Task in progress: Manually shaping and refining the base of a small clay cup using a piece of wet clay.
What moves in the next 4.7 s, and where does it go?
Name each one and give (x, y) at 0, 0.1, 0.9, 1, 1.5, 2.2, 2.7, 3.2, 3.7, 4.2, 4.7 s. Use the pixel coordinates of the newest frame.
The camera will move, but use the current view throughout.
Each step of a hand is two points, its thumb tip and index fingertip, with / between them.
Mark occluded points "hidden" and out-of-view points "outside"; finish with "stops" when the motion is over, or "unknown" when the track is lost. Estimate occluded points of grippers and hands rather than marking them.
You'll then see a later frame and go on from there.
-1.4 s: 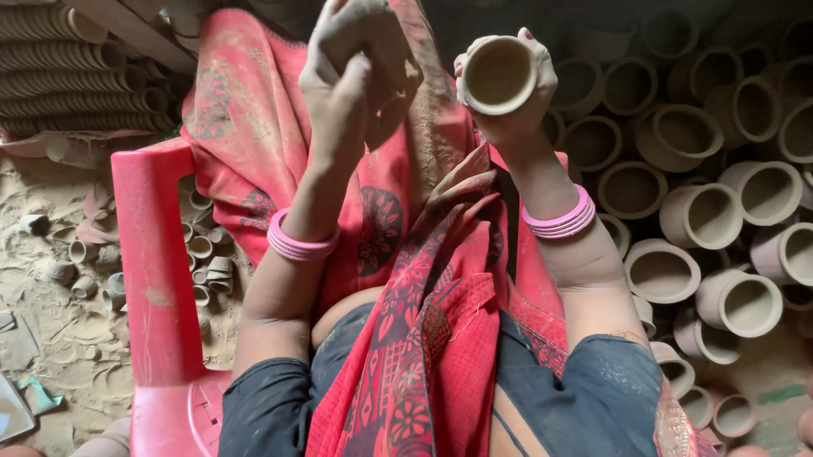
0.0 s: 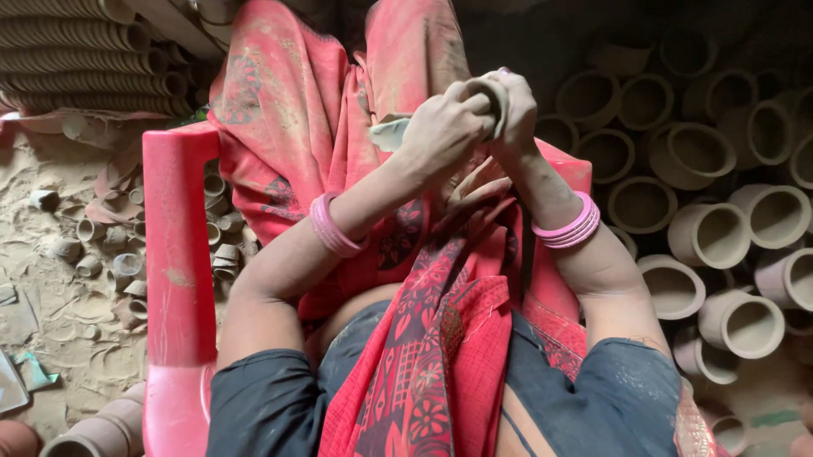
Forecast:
small clay cup: (490, 105) (493, 101) (487, 108) (485, 112) (481, 117) (481, 109) (474, 115) (474, 112) (472, 112) stops
thin grey clay-coated smoothing piece: (396, 131) (400, 130) (390, 131) (389, 136) (387, 137) (389, 142) (385, 148) stops
left hand: (478, 134)/(482, 132) (484, 124)/(487, 119) (472, 139)/(476, 136) (474, 146)/(474, 140) (472, 147)/(472, 145) (471, 141)/(474, 139) (468, 149)/(470, 143) (466, 143)/(467, 139) (467, 139)/(468, 129) (468, 140)/(467, 123) (464, 131)/(463, 119)

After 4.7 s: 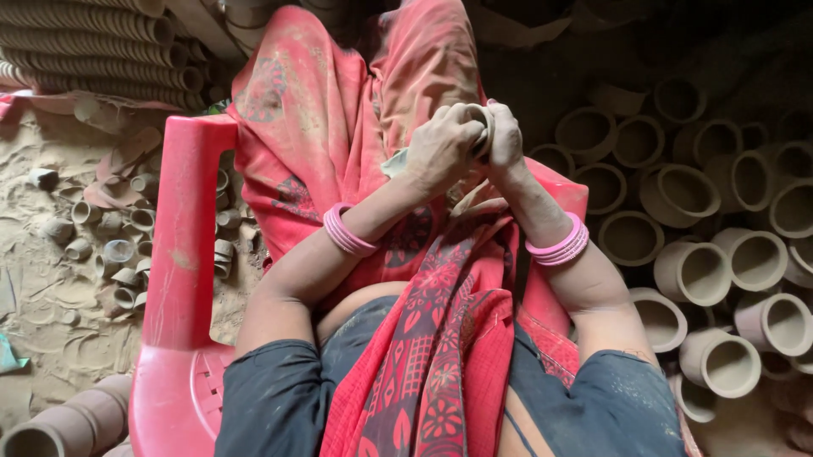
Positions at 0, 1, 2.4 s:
left hand: (478, 150)/(478, 139) (481, 155)/(481, 149) (474, 158)/(475, 160)

